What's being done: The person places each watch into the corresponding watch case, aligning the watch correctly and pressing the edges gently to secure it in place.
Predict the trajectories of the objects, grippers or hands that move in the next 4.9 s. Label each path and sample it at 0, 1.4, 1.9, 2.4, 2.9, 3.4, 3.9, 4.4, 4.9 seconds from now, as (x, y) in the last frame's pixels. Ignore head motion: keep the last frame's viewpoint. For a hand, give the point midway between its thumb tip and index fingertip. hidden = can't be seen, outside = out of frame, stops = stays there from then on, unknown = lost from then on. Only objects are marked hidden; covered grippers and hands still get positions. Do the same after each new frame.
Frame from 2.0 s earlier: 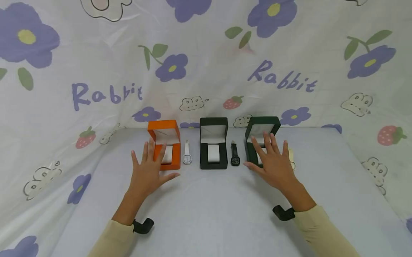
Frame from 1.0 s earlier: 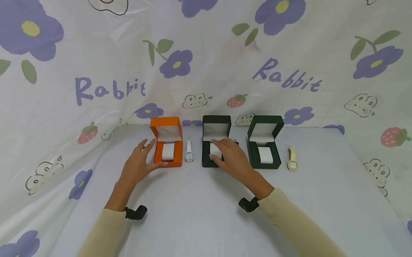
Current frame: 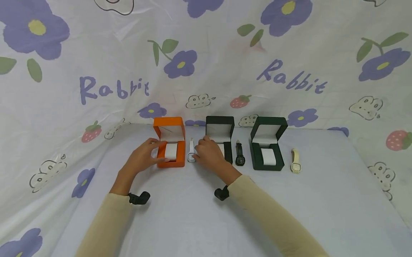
white wristwatch: (191, 156) (190, 152) (186, 152) (190, 154) (192, 156) (194, 157) (206, 155) (219, 152) (223, 152)
white watch cushion: (171, 151) (171, 151) (171, 151) (170, 152) (171, 152) (171, 149) (173, 150) (193, 156) (209, 157)
left hand: (174, 150) (176, 150) (176, 151) (175, 151) (175, 150) (176, 148) (178, 148) (196, 154) (210, 153)
right hand: (200, 152) (194, 157) (191, 151) (195, 152) (196, 154) (199, 154) (209, 151) (222, 147) (226, 147)

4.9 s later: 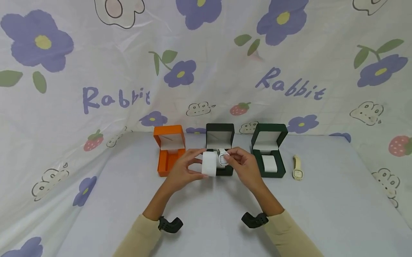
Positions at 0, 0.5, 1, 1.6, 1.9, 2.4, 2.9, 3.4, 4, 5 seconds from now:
white watch cushion: (209, 163) (215, 163) (216, 163) (212, 159) (211, 158) (210, 158) (212, 158) (214, 161) (216, 163) (218, 164)

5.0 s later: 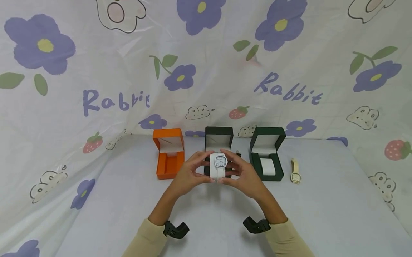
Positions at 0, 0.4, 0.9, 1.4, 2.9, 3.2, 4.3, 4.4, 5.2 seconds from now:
white wristwatch: (220, 163) (221, 163) (220, 165) (221, 165) (217, 165) (217, 165) (211, 162) (209, 161) (191, 157)
white watch cushion: (216, 166) (217, 166) (217, 168) (217, 167) (215, 165) (216, 166) (211, 163) (209, 163) (191, 160)
left hand: (217, 162) (217, 163) (217, 163) (217, 163) (216, 162) (216, 162) (211, 160) (208, 159) (192, 157)
right hand: (222, 162) (221, 161) (220, 163) (221, 161) (223, 161) (222, 163) (218, 161) (215, 160) (200, 157)

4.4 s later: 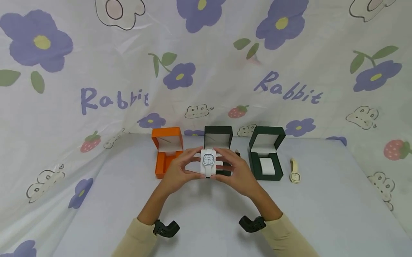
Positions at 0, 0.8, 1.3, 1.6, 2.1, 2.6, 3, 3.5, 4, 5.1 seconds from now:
white wristwatch: (208, 161) (194, 159) (185, 158) (177, 158) (170, 157) (167, 155) (166, 156) (167, 156) (166, 158) (163, 166)
white watch cushion: (208, 162) (192, 160) (182, 160) (177, 161) (171, 160) (169, 159) (168, 160) (168, 160) (168, 161) (167, 167)
left hand: (207, 158) (191, 156) (182, 156) (179, 156) (174, 155) (172, 155) (172, 156) (171, 157) (172, 157) (168, 160)
right hand: (215, 159) (200, 156) (191, 156) (186, 157) (181, 155) (180, 155) (178, 156) (179, 156) (179, 156) (181, 130)

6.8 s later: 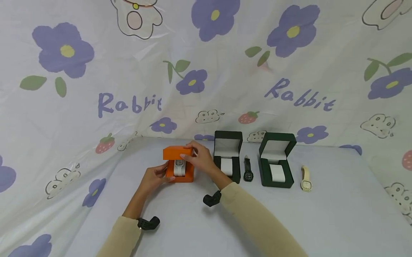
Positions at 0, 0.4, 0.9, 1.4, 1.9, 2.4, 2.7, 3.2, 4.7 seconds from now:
left hand: (179, 166) (178, 166) (179, 167) (179, 168) (179, 168) (179, 168) (179, 168) (178, 168) (199, 158)
right hand: (188, 150) (187, 152) (188, 156) (187, 157) (188, 160) (188, 163) (189, 164) (189, 165) (233, 160)

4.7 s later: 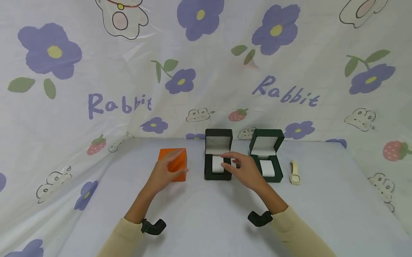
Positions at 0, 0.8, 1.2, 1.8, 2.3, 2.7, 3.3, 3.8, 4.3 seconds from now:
left hand: (190, 156) (208, 159) (214, 158) (217, 159) stops
right hand: (223, 157) (238, 157) (241, 160) (241, 163) (240, 164) (238, 165) (238, 165) (238, 164) (240, 157)

